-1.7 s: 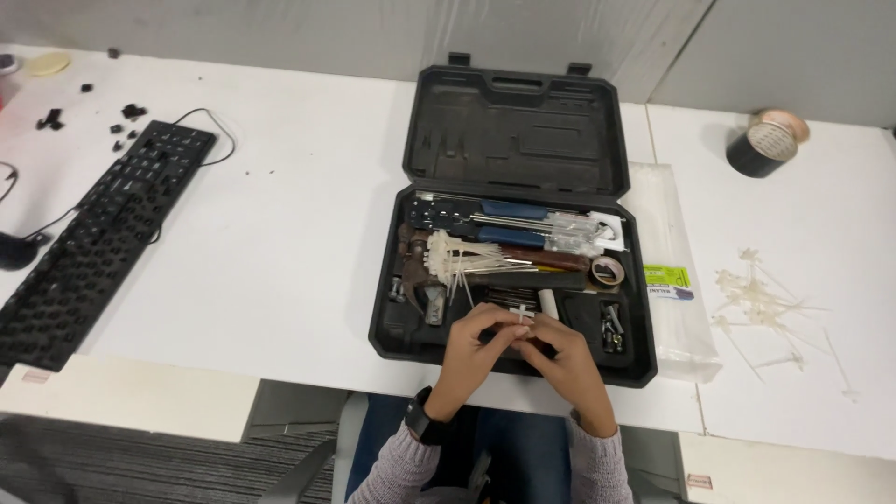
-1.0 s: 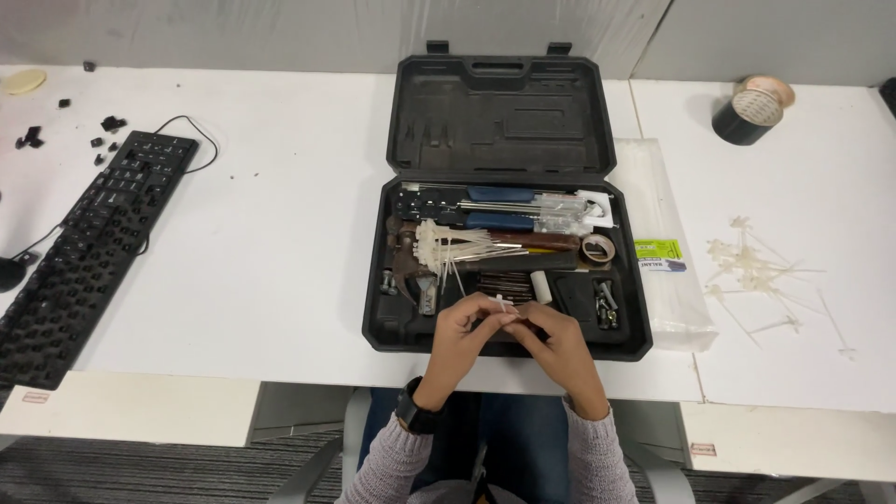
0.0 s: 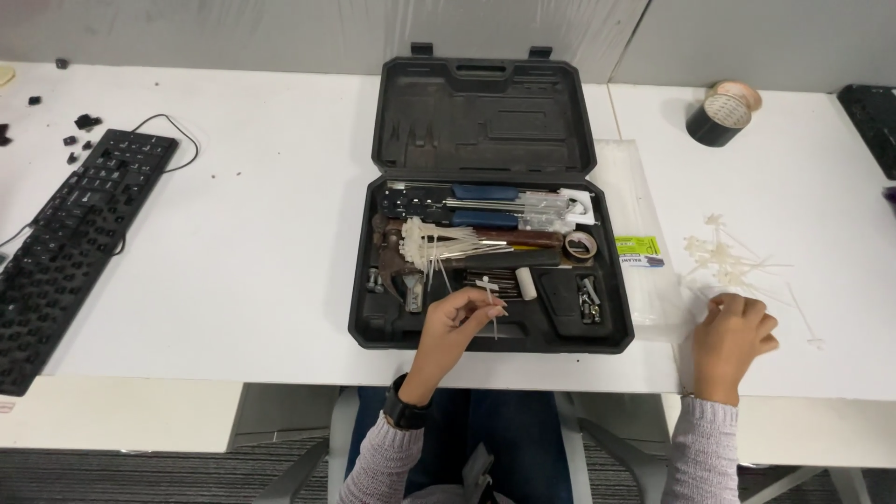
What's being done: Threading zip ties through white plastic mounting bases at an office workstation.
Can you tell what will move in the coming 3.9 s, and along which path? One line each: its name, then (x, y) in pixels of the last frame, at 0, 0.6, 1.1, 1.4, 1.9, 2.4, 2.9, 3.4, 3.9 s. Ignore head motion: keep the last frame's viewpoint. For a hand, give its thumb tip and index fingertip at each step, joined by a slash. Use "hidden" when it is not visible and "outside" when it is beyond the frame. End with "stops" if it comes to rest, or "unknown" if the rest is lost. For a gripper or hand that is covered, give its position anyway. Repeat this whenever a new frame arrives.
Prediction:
white zip tie: (699, 294) (516, 285) (499, 282) (495, 276) (487, 283) stops
left hand: (494, 310)/(500, 304) (489, 298)/(494, 293) (493, 299)/(498, 296) (493, 299)/(500, 289) (488, 293)/(495, 282) (488, 299)/(496, 291) (491, 304)/(496, 300) (484, 293)/(489, 291) (491, 299)/(492, 298)
right hand: (717, 308)/(718, 309) (527, 298)/(527, 283) (515, 298)/(515, 289) (508, 304)/(508, 293) (506, 309)/(503, 293) (506, 312)/(508, 311) (502, 317)/(504, 317) (506, 312)/(502, 305) (503, 315)/(502, 310)

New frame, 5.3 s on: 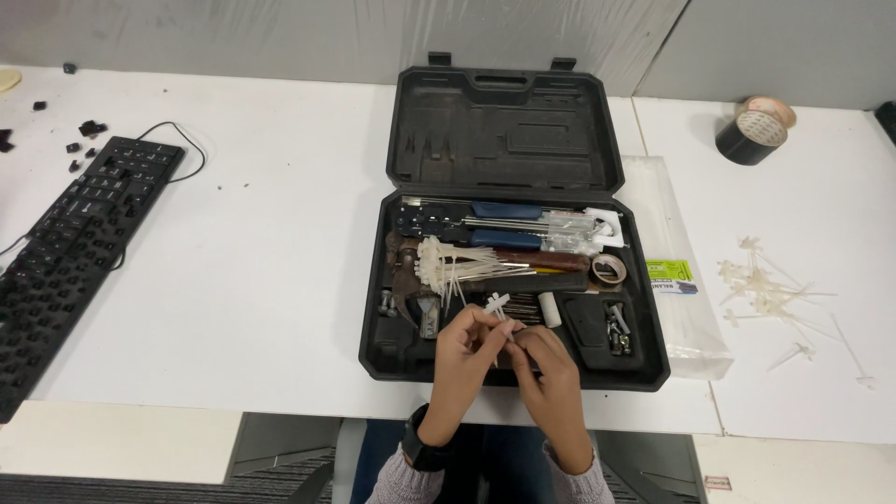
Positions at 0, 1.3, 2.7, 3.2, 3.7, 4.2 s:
bunch of white zip ties: (501, 315) (495, 326) (489, 333) (493, 327) (493, 322) (501, 324)
white zip tie: (743, 316) (743, 316) (751, 323) (777, 299) (522, 315) (507, 328)
left hand: (507, 326)/(504, 329) (492, 325)/(499, 322) (483, 322)/(496, 324) (487, 318)/(500, 323) (489, 316)/(499, 313) (497, 321)/(506, 323)
right hand: (510, 346)/(512, 339) (506, 359)/(510, 363) (749, 325)/(742, 313) (768, 306)/(767, 306) (523, 323)/(529, 307) (514, 327)/(512, 313)

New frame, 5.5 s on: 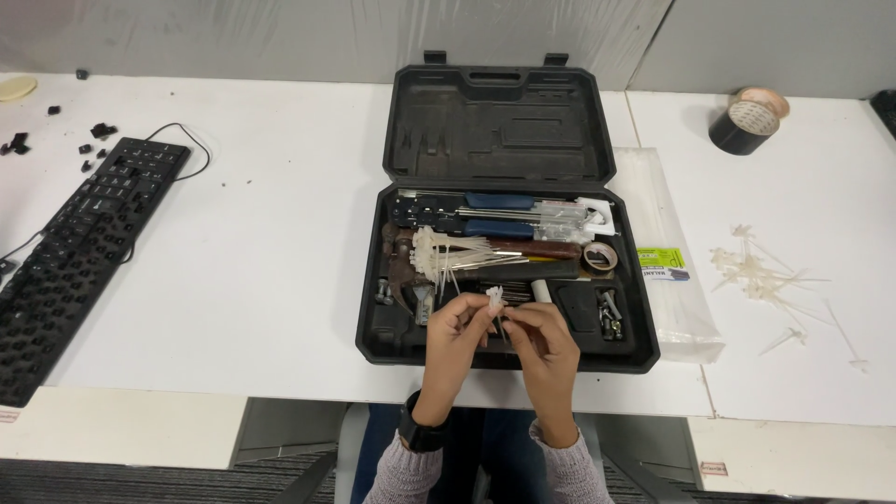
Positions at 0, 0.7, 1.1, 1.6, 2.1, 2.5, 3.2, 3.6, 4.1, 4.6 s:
bunch of white zip ties: (497, 309) (493, 310) (495, 315) (498, 319) (495, 316) (495, 314) (495, 313) (482, 305) (474, 305) (482, 323)
white zip tie: (787, 337) (787, 337) (787, 337) (792, 340) (578, 322) (506, 307) (509, 307) (518, 319) (525, 324) (525, 331)
left hand: (494, 306)/(501, 307) (493, 307)/(499, 301) (493, 310)/(501, 304) (495, 314)/(505, 309) (493, 312)/(504, 308) (494, 312)/(501, 307) (495, 310)/(499, 309) (478, 297)/(490, 294) (509, 319)/(506, 312) (517, 336)/(518, 327)
right hand: (508, 325)/(508, 311) (509, 341)/(504, 316) (711, 377)/(708, 359) (781, 341)/(792, 352) (579, 345)/(578, 335) (512, 330)/(509, 322) (513, 326)/(507, 316) (535, 333)/(527, 327) (538, 338)/(531, 343) (540, 338)/(533, 341)

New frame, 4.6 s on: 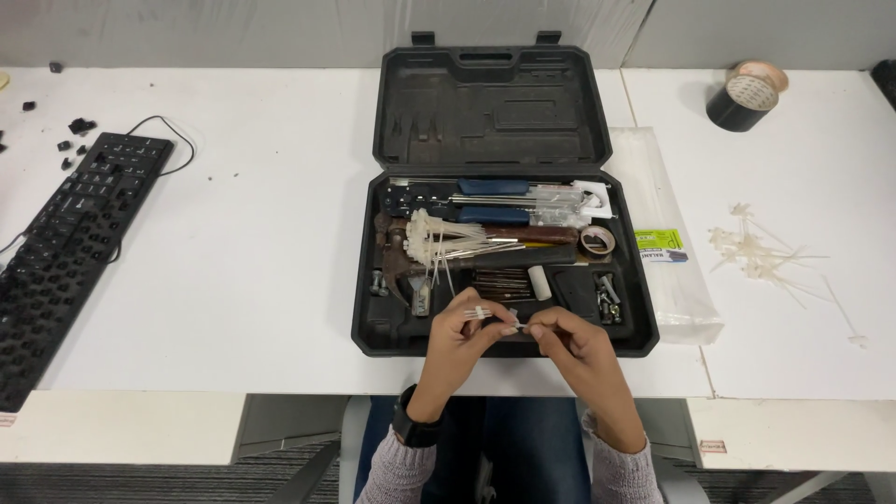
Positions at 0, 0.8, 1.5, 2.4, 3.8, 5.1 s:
bunch of white zip ties: (476, 315) (484, 315) (485, 317) (500, 335) (491, 330) (475, 312)
white zip tie: (518, 325) (518, 328) (520, 328) (524, 325) (514, 319) (757, 286)
right hand: (535, 329)/(528, 331) (526, 333)/(525, 337) (525, 330)/(519, 340) (536, 330)/(534, 340) (515, 323)/(524, 318) (758, 286)/(752, 279)

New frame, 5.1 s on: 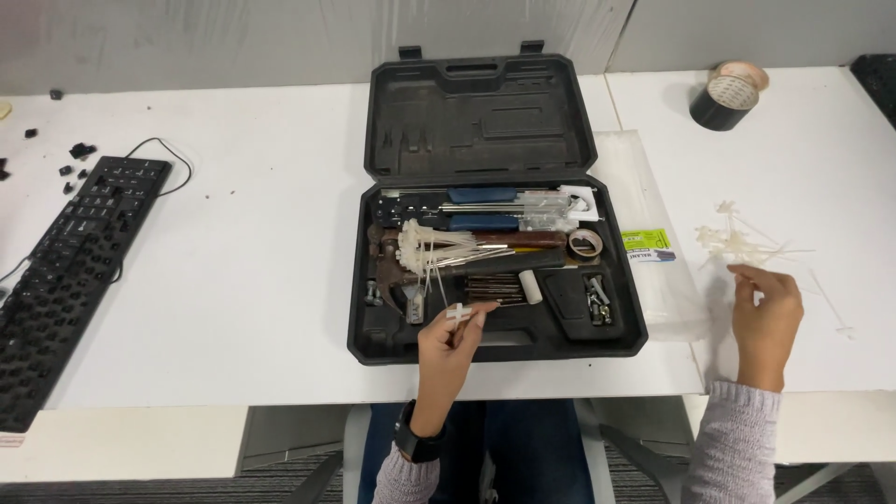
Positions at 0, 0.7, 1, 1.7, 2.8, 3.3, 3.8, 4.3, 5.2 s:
bunch of white zip ties: (459, 314) (473, 311) (467, 298) (462, 295) (453, 294) (457, 296) (457, 296) (454, 300) (468, 311)
white zip tie: (734, 277) (702, 305) stops
white zip tie: hidden hidden (729, 245) (779, 217) (464, 293) (467, 299) (469, 295) (457, 299) (469, 311)
left hand: (484, 317)/(491, 303) (482, 325)/(491, 291) (468, 309)/(487, 284) (465, 307)/(491, 309) (457, 302)/(483, 289) (456, 302)/(483, 296) (459, 302)/(487, 293) (456, 304)/(486, 304) (474, 322)/(485, 310)
right hand: (737, 278)/(732, 271) (725, 258)/(722, 253) (733, 254)/(732, 255) (779, 245)/(775, 240) (485, 318)/(482, 310) (478, 321)/(479, 315) (483, 318)/(486, 313) (473, 331)/(472, 324) (486, 328)/(481, 348)

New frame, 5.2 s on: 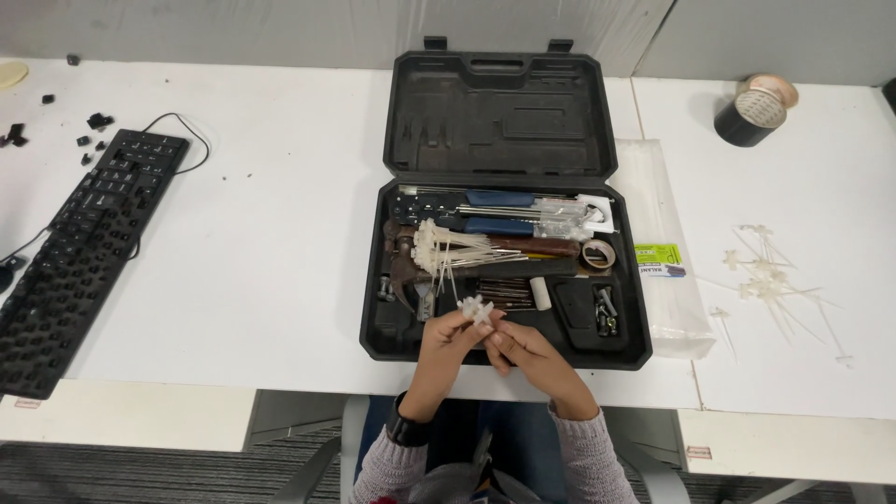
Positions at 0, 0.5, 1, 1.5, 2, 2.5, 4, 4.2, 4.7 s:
bunch of white zip ties: (479, 314) (471, 313) (475, 316) (479, 314) (475, 315) (483, 323) (508, 392) (519, 405) (503, 400)
white zip tie: (724, 325) (724, 325) (724, 325) (721, 303) (728, 317) (536, 319) (514, 333) (511, 340) (507, 345)
left hand: (485, 325)/(496, 314) (480, 322)/(494, 321) (480, 326)/(489, 318) (483, 319)/(493, 315) (478, 322)/(488, 316) (489, 329)/(497, 322) (519, 389)/(523, 381) (526, 400)/(536, 391) (508, 391)/(518, 387)
right hand: (496, 332)/(490, 351) (485, 339)/(472, 313) (500, 345)/(491, 316) (716, 309)/(715, 293) (730, 323)/(734, 323) (541, 326)/(534, 298) (529, 333)/(519, 320) (528, 339)/(516, 323) (523, 362)/(526, 338)

